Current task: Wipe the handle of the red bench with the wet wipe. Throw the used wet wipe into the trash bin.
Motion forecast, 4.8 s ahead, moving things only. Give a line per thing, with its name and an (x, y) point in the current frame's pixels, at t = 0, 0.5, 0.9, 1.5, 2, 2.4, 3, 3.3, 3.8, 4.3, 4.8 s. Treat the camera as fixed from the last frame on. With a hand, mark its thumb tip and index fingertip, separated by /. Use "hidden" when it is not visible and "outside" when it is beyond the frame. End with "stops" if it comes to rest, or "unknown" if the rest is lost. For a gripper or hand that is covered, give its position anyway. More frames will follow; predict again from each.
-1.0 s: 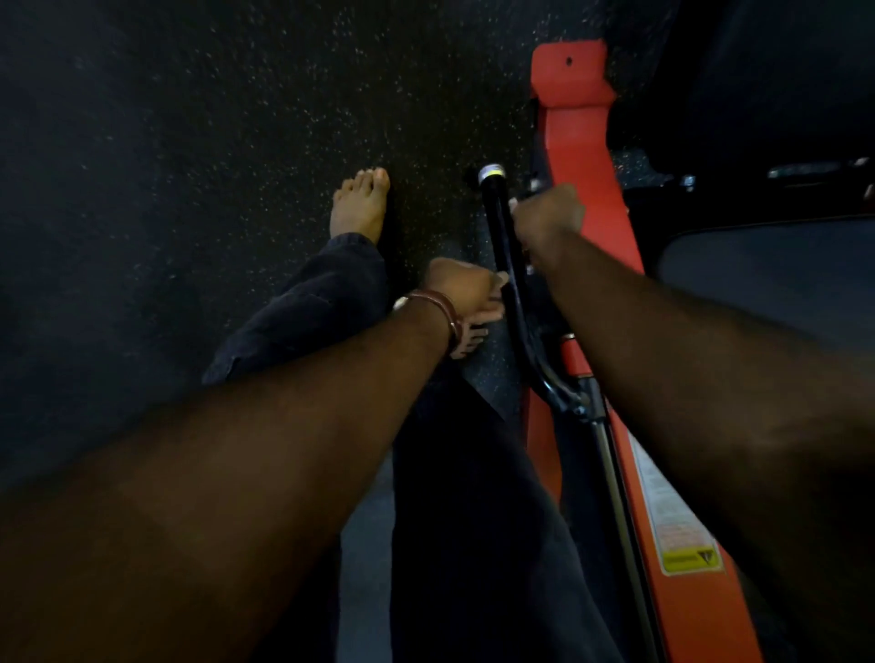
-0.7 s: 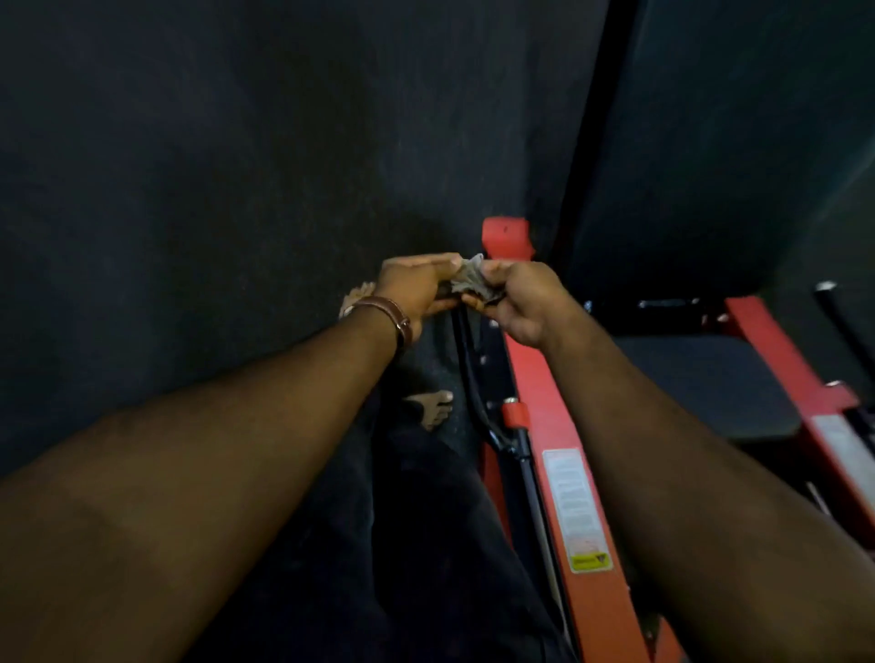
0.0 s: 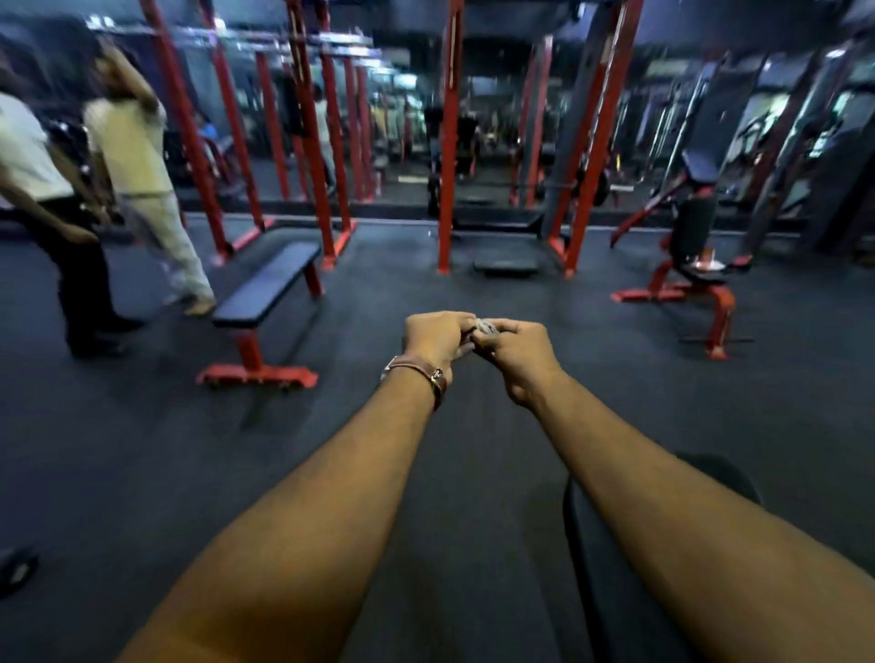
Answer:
crumpled wet wipe: (484, 327) (465, 191) (581, 180) (738, 176) (781, 175) (830, 178) outside outside outside outside outside
left hand: (472, 329)/(480, 319) (463, 198)/(462, 191) (575, 185)/(577, 177) (734, 180)/(737, 173) (781, 174)/(782, 173) (830, 179)/(831, 177) outside outside outside outside outside
right hand: (471, 337)/(469, 325) (470, 200)/(470, 194) (581, 188)/(583, 183) (739, 179)/(741, 175) (780, 176)/(782, 172) (832, 178)/(833, 175) outside outside outside outside outside

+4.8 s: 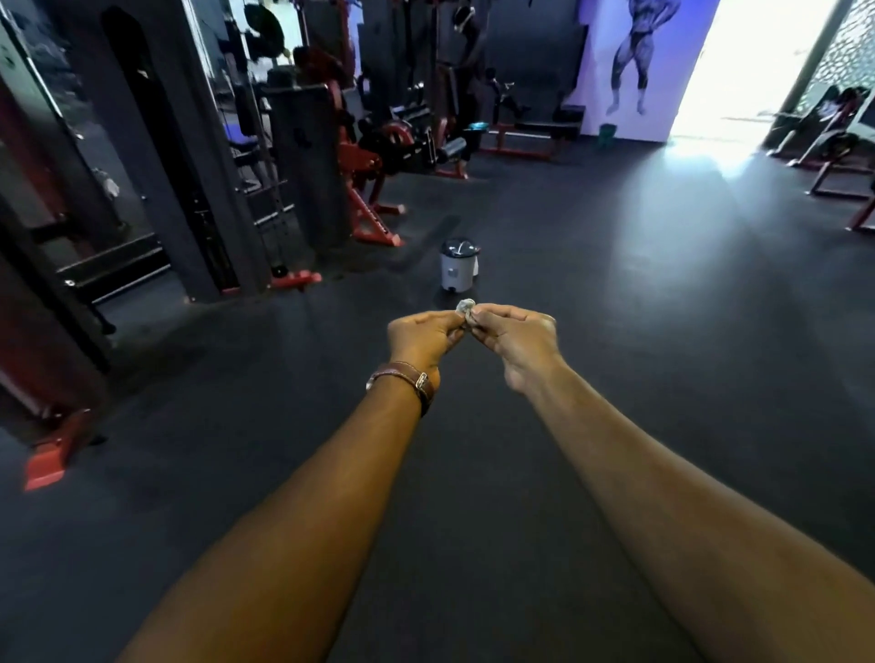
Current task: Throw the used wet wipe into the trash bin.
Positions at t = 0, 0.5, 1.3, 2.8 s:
crumpled wet wipe: (466, 310) (453, 198) (459, 159) (460, 199)
left hand: (467, 314)/(466, 310) (453, 202)/(453, 199) (458, 162)/(459, 161) (446, 187)/(446, 190)
right hand: (470, 311)/(471, 309) (454, 199)/(455, 198) (459, 158)/(461, 158) (461, 197)/(463, 200)

